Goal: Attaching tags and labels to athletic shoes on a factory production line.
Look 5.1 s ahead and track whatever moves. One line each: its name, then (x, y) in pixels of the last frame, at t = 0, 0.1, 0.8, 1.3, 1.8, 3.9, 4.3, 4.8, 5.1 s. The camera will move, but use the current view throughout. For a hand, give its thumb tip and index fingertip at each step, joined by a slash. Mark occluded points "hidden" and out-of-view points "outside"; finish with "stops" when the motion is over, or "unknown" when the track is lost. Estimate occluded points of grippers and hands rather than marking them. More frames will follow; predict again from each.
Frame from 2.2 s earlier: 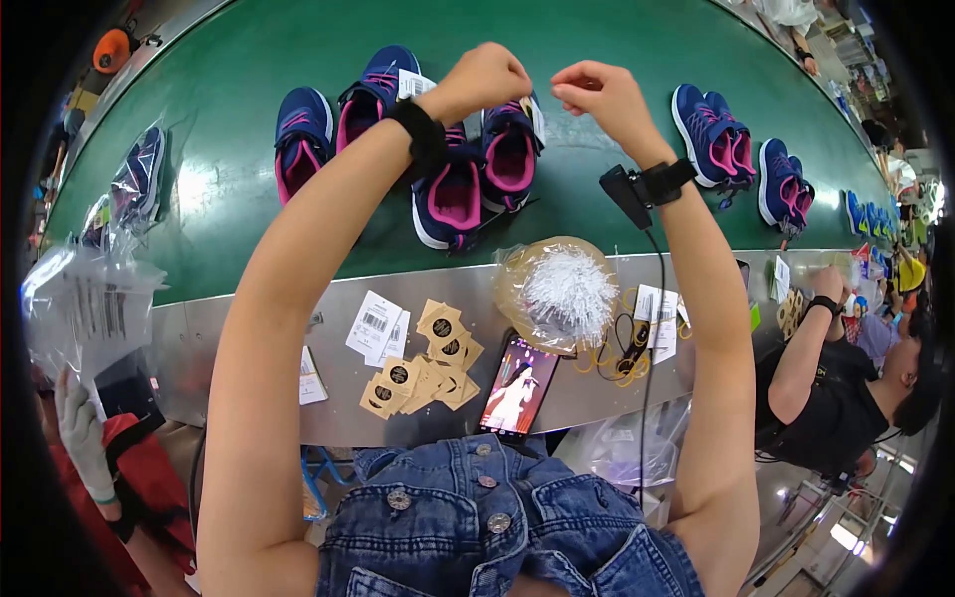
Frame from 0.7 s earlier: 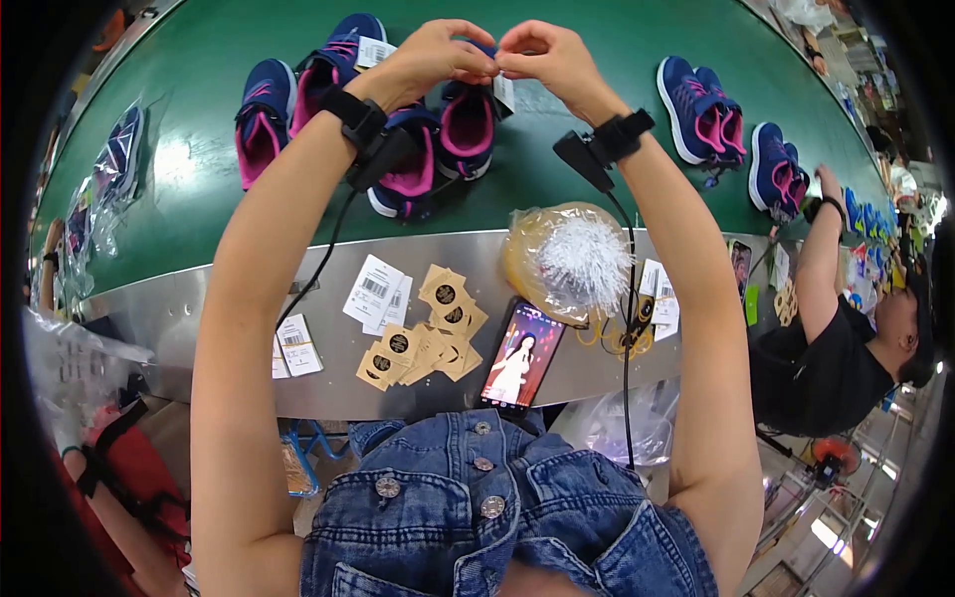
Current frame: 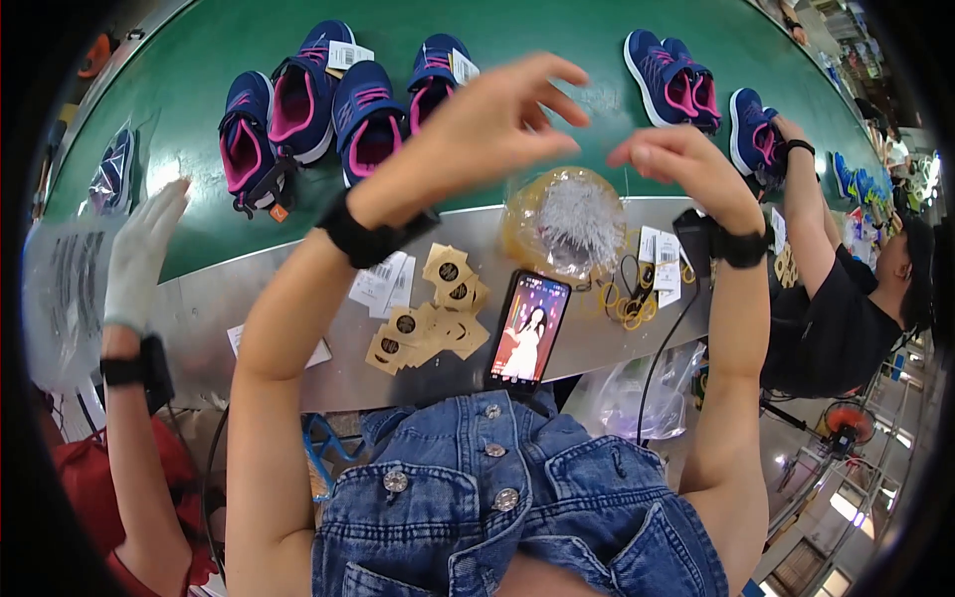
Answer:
navy and pink sneaker pair: (675, 84) (675, 84) (675, 84) (675, 84) (675, 84) (536, 77) (492, 92) (480, 95) (422, 89)
white barcode hang tag: (376, 279) (377, 276) (381, 258) (360, 264) (417, 307) hidden (547, 99) (543, 95) (526, 66)
left hand: (565, 147)/(583, 86) (615, 222)/(639, 142) (388, 253)/(354, 258) (350, 252)/(349, 256) (404, 303)/(396, 277) (560, 135)/(547, 115) (514, 58)/(517, 62) (510, 47)/(510, 48) (506, 28)/(510, 28)
right hand: (632, 156)/(619, 165) (635, 199)/(627, 195) (477, 361)/(476, 348) (419, 311)/(433, 301) (473, 300)/(460, 271) (679, 143)/(666, 125) (551, 61)/(542, 57) (522, 53)/(524, 48) (539, 27)/(529, 23)

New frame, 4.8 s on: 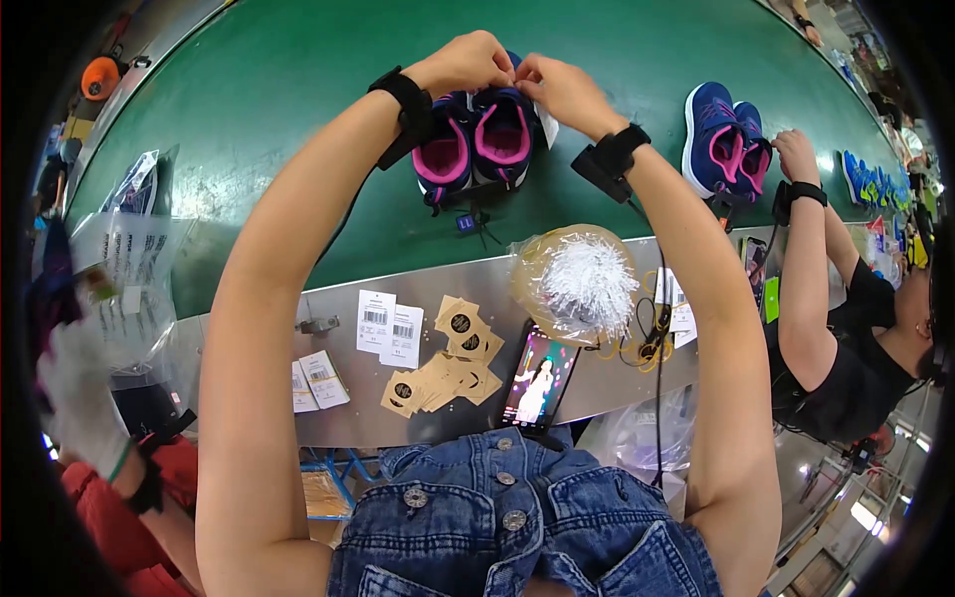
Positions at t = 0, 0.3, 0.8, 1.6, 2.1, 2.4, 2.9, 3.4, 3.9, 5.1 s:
navy and pink sneaker pair: (475, 137) (410, 140) (410, 140) (410, 140) (410, 140) (410, 140) (410, 140) (410, 140) (410, 140) hidden
white barcode hang tag: (548, 125) (527, 97) (515, 102) (463, 102) (419, 106) (419, 106) (419, 106) (419, 106) (419, 106) hidden
stack of green-backed barcode tags: hidden hidden hidden hidden (793, 243) (781, 238) (774, 231) (808, 279) (445, 406) (340, 426)
left hand: (506, 80)/(507, 80) (497, 61)/(503, 59) (501, 67)/(494, 56) (439, 91)/(436, 52) (324, 289)/(323, 274) (326, 316)/(326, 302) (352, 311)/(352, 299) (336, 340)/(336, 324) (478, 425)/(491, 374) (331, 416)/(358, 388)
right hand: (520, 84)/(523, 78) (533, 57)/(524, 52) (513, 57)/(506, 48) (463, 87)/(460, 71) (793, 257)/(798, 239) (785, 256)/(788, 222) (763, 243)/(782, 234) (814, 278)/(804, 254) (449, 445)/(465, 363) (418, 320)/(395, 322)

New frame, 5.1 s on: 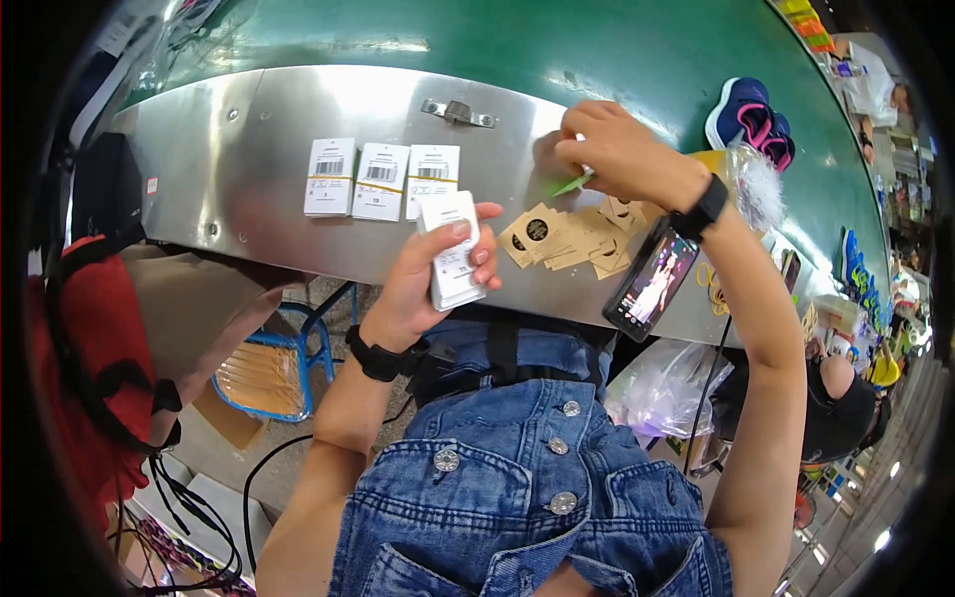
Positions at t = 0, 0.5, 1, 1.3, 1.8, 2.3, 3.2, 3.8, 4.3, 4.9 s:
stack of green-backed barcode tags: (452, 249) (540, 288) (545, 300) (533, 316) (533, 303) (549, 289) (615, 289) (604, 285) (587, 294) (592, 293)
yellow rubber band: hidden hidden hidden hidden hidden hidden hidden (629, 328) (631, 314) (585, 293)
left hand: (462, 224)/(499, 210) (575, 285)/(589, 272) (542, 343)/(588, 282) (544, 331)/(570, 283) (563, 323)/(573, 272) (585, 305)/(587, 287) (638, 339)/(645, 305) (629, 321)/(637, 295) (589, 327)/(623, 307) (583, 319)/(601, 222)
right hand: (586, 172)/(573, 160) (585, 328)/(568, 297) (578, 331)/(597, 266) (538, 360)/(552, 275) (540, 339)/(553, 264) (629, 319)/(661, 278) (635, 331)/(640, 317) (642, 316)/(649, 303) (673, 298)/(663, 259) (600, 371)/(605, 331)

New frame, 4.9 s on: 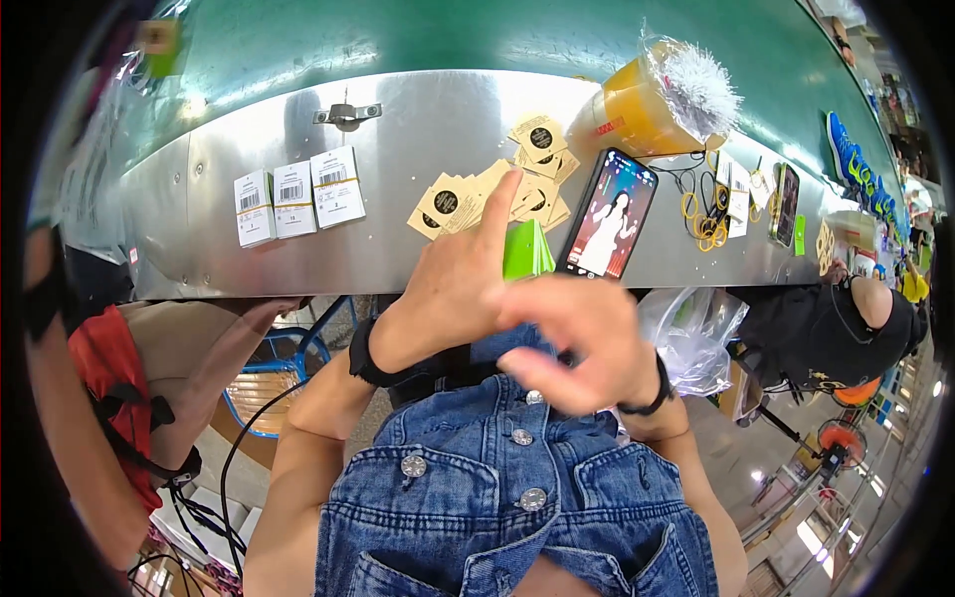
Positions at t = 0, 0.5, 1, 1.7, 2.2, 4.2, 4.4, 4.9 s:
stack of green-backed barcode tags: (527, 254) (462, 241) (468, 264) (363, 165) (390, 161) stops
yellow rubber band: (508, 256) (465, 247) hidden hidden (390, 161) stops
left hand: (520, 284)/(510, 174) (480, 278)/(510, 210) (490, 232)/(498, 188) (345, 211)/(334, 172) (341, 210)/(339, 173) (432, 218)/(443, 194) (431, 221)/(441, 197) (426, 228)/(436, 205)
right hand: (519, 342)/(501, 295) (486, 319)/(483, 207) (475, 324)/(452, 189) (382, 178)/(351, 98) (646, 214)/(644, 192) (769, 222)/(789, 186) (764, 220)/(777, 186) (757, 196)/(764, 192)

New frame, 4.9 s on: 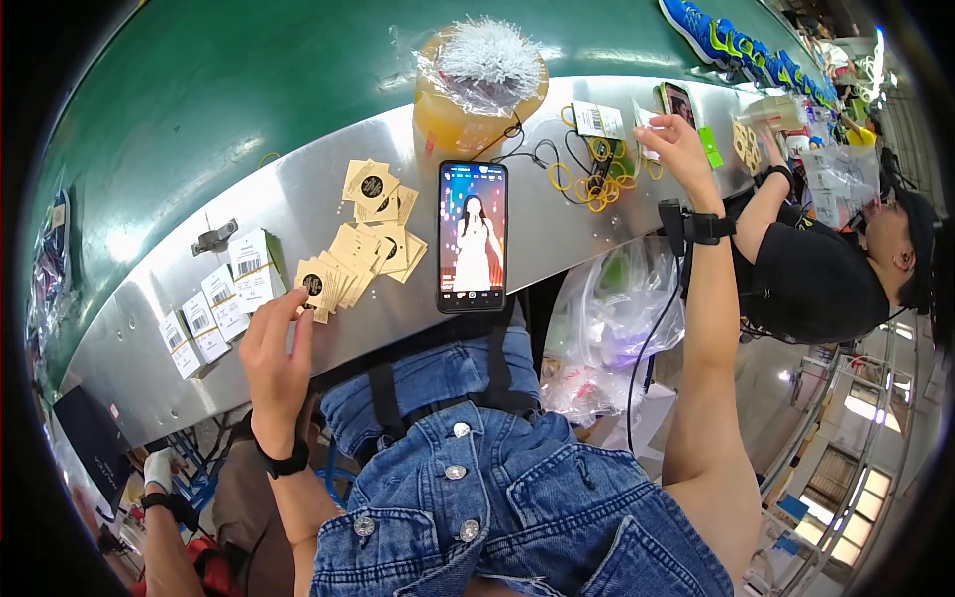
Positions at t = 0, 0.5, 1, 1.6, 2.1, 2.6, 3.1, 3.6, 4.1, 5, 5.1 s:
thin bunch of white barcode tags: (598, 121) (598, 121) (598, 121) (598, 121) (598, 121) (598, 121) (598, 121) (591, 127) (628, 133) (307, 323) (251, 382)
left hand: (305, 316)/(301, 294) (304, 323)/(300, 302) (359, 319)/(353, 304) (353, 329)/(345, 313) (330, 305)/(324, 293) (234, 280)/(229, 266) (238, 291)/(234, 278) (241, 295)/(238, 283) (286, 267)/(282, 241) (382, 256)/(436, 305) (337, 306)/(392, 342)
right hand: (638, 129)/(649, 121) (622, 143)/(634, 125) (636, 146)/(645, 145) (633, 142)/(647, 149) (649, 145)/(659, 147) (644, 145)/(648, 149) (642, 127)/(643, 120) (608, 134)/(611, 110) (680, 147)/(688, 121) (438, 295)/(440, 284) (393, 314)/(411, 289)

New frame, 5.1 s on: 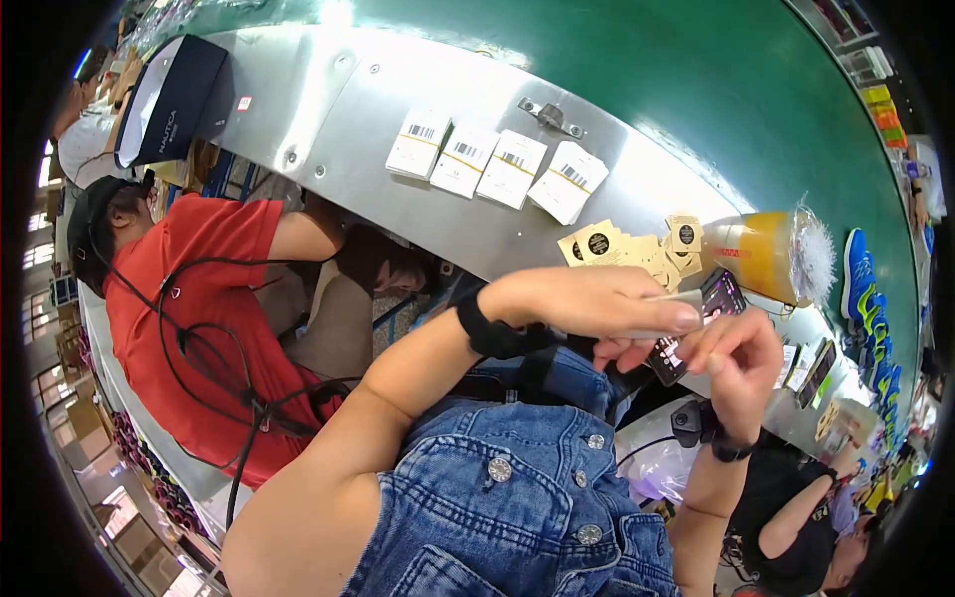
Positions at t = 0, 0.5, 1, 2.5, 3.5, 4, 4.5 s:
stack of green-backed barcode tags: (418, 143) (416, 133) (413, 121) (603, 291) (671, 308) (651, 282) (620, 318)
thin bunch of white barcode tags: (675, 310) (405, 173) (346, 182) hidden hidden hidden hidden
yellow rubber band: (418, 140) (418, 131) (419, 118) (613, 306) (694, 349) (630, 329) (603, 333)
left hand: (694, 311)/(659, 355) (361, 144)/(451, 146) (304, 173)/(378, 158) (607, 326)/(634, 305) (670, 351)/(697, 315) (641, 324)/(668, 270) (613, 364)/(637, 321)
right hand: (704, 349)/(719, 345) (509, 151)/(513, 110) (430, 163)/(422, 66) (638, 331)/(652, 309) (726, 341)/(724, 310) (655, 391)/(654, 378) (587, 368)/(663, 285)

